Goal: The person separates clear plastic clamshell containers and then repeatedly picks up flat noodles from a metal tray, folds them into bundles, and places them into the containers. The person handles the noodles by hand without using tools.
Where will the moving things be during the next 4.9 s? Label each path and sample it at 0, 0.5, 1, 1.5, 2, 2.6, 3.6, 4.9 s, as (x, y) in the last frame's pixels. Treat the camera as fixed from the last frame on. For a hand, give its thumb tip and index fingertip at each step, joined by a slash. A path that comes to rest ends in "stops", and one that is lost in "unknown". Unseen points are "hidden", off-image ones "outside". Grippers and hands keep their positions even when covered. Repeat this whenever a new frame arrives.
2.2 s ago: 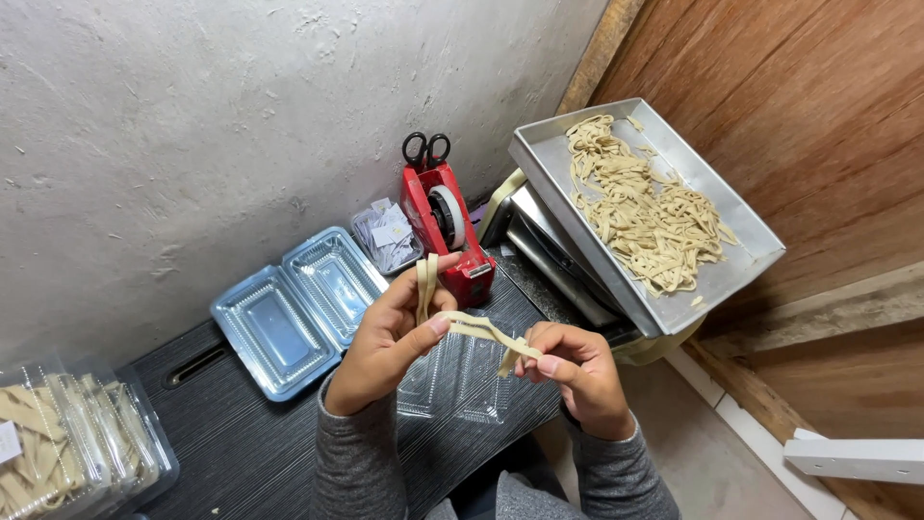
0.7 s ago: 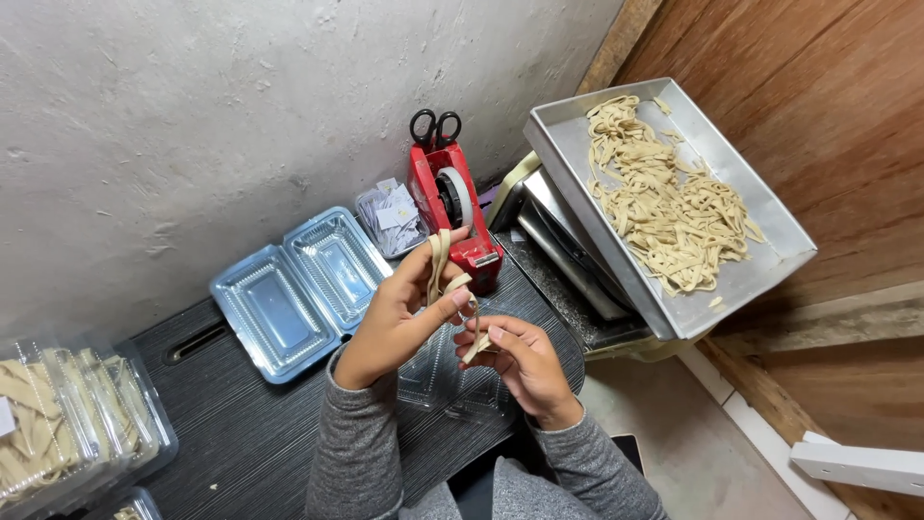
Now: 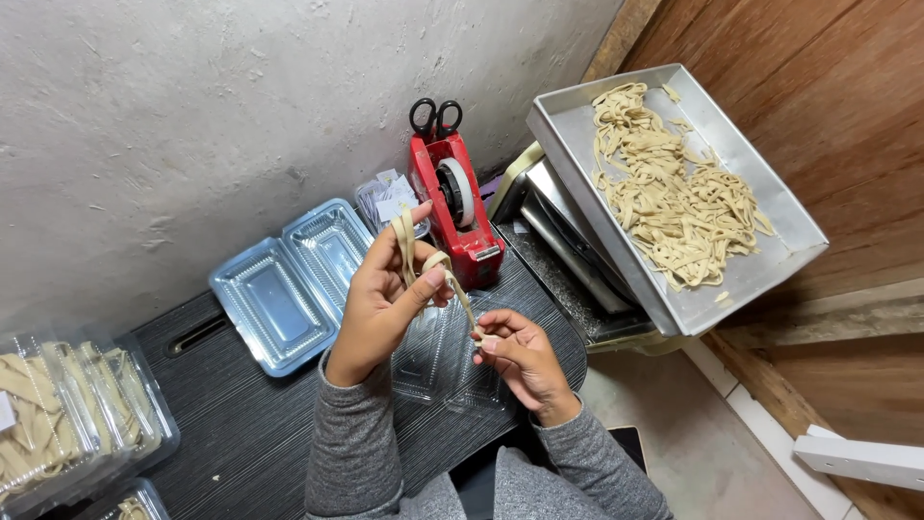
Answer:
bundle of flat noodles: (420, 257) (419, 255) (456, 271) (449, 275) (448, 265) (447, 268) (428, 260) (462, 289)
left hand: (440, 271)/(425, 206) (439, 276)/(422, 205) (472, 309)/(466, 225) (471, 314)/(458, 226) (471, 293)/(446, 212) (458, 285)/(457, 220) (451, 288)/(460, 231) (515, 328)/(500, 324)
right hand: (483, 341)/(480, 319) (482, 348)/(475, 334) (491, 303)/(497, 265) (511, 306)/(508, 291) (478, 333)/(467, 338) (689, 323)/(684, 300) (635, 258)/(496, 248) (514, 289)/(469, 312)

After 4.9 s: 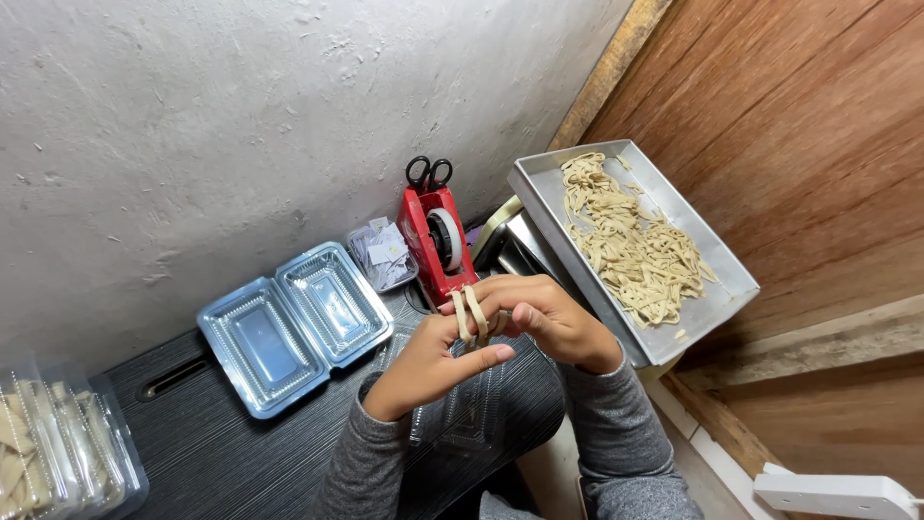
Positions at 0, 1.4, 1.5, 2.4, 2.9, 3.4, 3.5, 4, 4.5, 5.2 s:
bundle of flat noodles: (469, 313) (398, 315) (383, 315) (418, 317) (440, 305) (463, 298) (475, 301) (471, 289) (460, 290) (414, 278)
left hand: (515, 348)/(501, 346) (413, 332)/(449, 309) (398, 332)/(437, 305) (402, 308)/(465, 307) (464, 322)/(479, 323) (461, 285)/(498, 297) (454, 281)/(504, 288) (439, 279)/(500, 258) (431, 279)/(485, 268) (402, 277)/(431, 255)
right hand: (520, 308)/(473, 336) (408, 403)/(423, 398) (407, 403)/(422, 402) (506, 342)/(507, 339) (569, 323)/(551, 317) (691, 338)/(673, 338) (568, 363)/(563, 358) (464, 327)/(472, 320) (631, 338)/(624, 341) (649, 277)/(649, 281)

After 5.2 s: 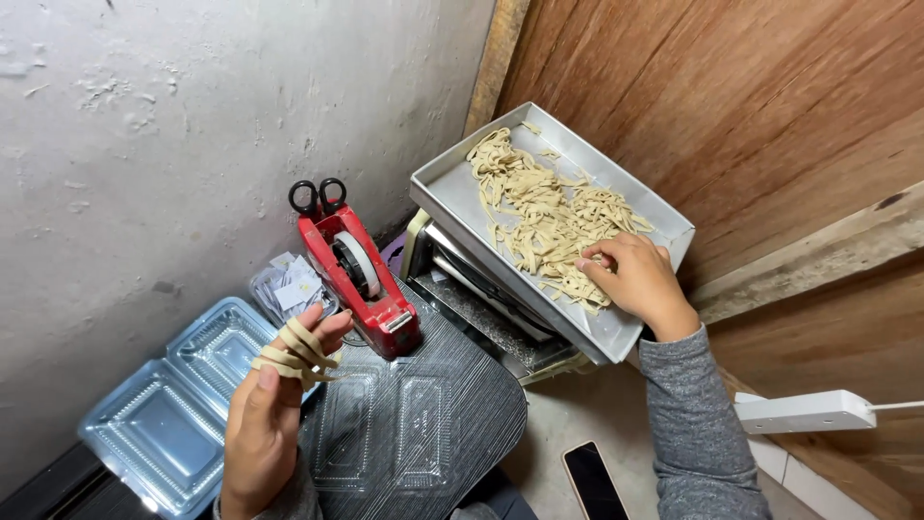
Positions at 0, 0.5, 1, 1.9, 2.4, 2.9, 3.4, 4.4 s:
bundle of flat noodles: (293, 352) (303, 358) (292, 359) (287, 358) (303, 359) (311, 372) (314, 403) (317, 414)
flat noodle strand: hidden hidden hidden (622, 257) (705, 203) (672, 261) (342, 377) (313, 351)
left hand: (271, 362)/(316, 313) (289, 369)/(328, 317) (276, 371)/(315, 318) (270, 369)/(308, 317) (295, 369)/(334, 319) (306, 388)/(352, 328) (330, 408)/(355, 423) (354, 421)/(360, 449)
right hand: (580, 262)/(583, 264) (580, 248)/(592, 262) (598, 250)/(597, 248) (630, 238)/(623, 252) (722, 213)/(706, 211) (696, 300)/(679, 308) (364, 457)/(373, 445) (321, 379)/(302, 388)

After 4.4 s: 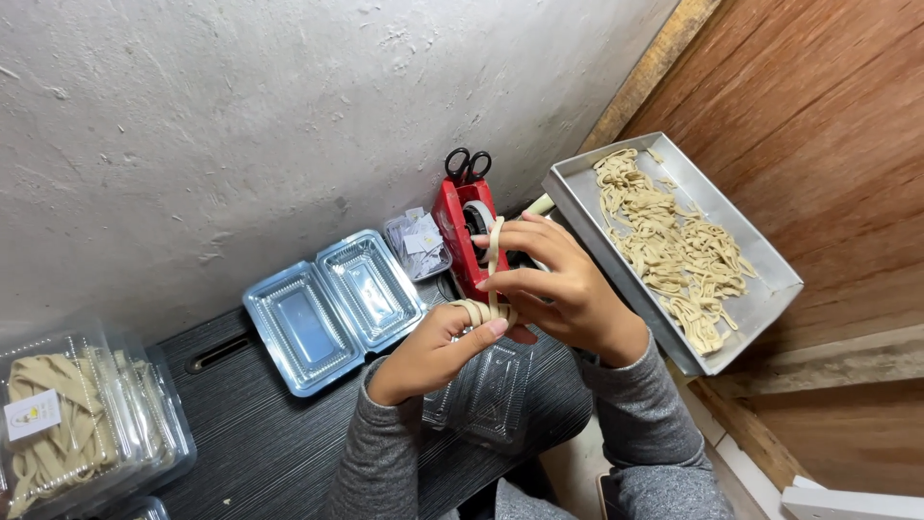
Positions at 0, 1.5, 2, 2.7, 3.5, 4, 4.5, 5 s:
bundle of flat noodles: (484, 313) (496, 328) (488, 328) (533, 346) (524, 356) (499, 339) (495, 325) (535, 341)
flat noodle strand: (494, 263) (515, 334) (510, 332) hidden hidden hidden hidden hidden
left hand: (517, 324)/(507, 353) (542, 335)/(550, 365) (507, 336)/(539, 323) (529, 362)/(574, 347) (524, 387)/(554, 340) (527, 363)/(537, 384) (496, 348)/(526, 308) (540, 367)/(561, 329)
right hand: (492, 287)/(479, 289) (486, 357)/(492, 352) (483, 369)/(480, 362) (566, 437)/(553, 454) (522, 420)/(511, 387) (475, 389)/(478, 381) (523, 426)/(514, 421) (760, 294)/(755, 275)

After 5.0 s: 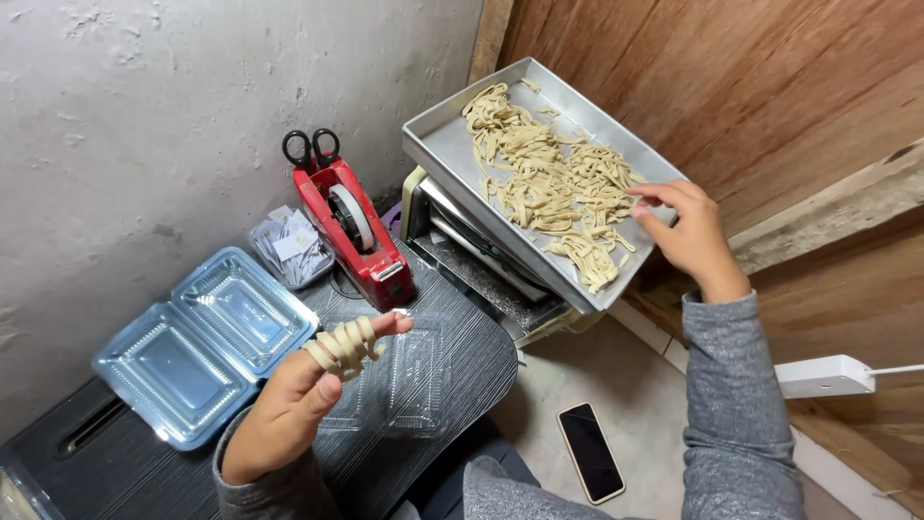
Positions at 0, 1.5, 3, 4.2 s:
bundle of flat noodles: (344, 345) (338, 377) (373, 380) (338, 360)
long flat noodle strand: hidden (650, 197) (613, 229) (501, 291)
left hand: (336, 379)/(389, 318) (335, 421)/(397, 348) (380, 434)/(429, 366) (334, 400)/(391, 327)
right hand: (635, 211)/(628, 193) (678, 146)/(693, 129) (612, 236)/(615, 226) (515, 321)/(506, 310)

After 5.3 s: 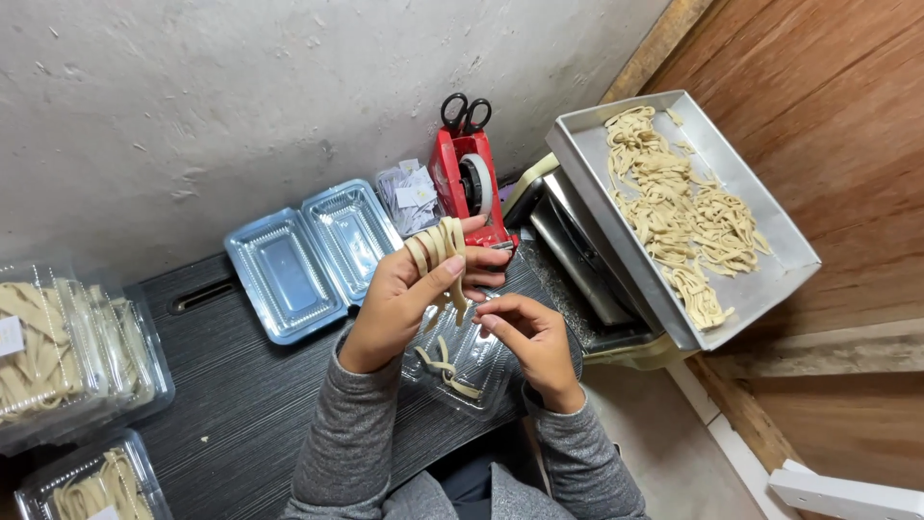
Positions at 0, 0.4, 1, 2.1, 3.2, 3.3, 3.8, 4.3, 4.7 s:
bundle of flat noodles: (439, 253) (441, 240) (449, 257) (474, 285) (414, 261) (405, 257) (375, 255) (354, 244) (361, 224)
long flat noodle strand: (449, 371) (457, 374) (472, 355) (498, 285) (449, 242) (447, 238) (433, 229) (434, 208) (436, 210)
left hand: (461, 259)/(481, 219) (462, 249)/(485, 209) (482, 274)/(503, 246) (491, 305)/(534, 278) (429, 268)/(460, 278) (418, 261)/(451, 271) (379, 257)/(415, 268) (345, 242)/(382, 245) (346, 215)/(370, 158)
right hand: (484, 319)/(479, 307) (460, 371)/(463, 357) (481, 361)/(485, 355) (527, 271)/(504, 239) (460, 249)/(451, 246) (460, 245)/(451, 243) (475, 234)/(462, 222) (493, 209)/(479, 199) (471, 224)/(458, 215)

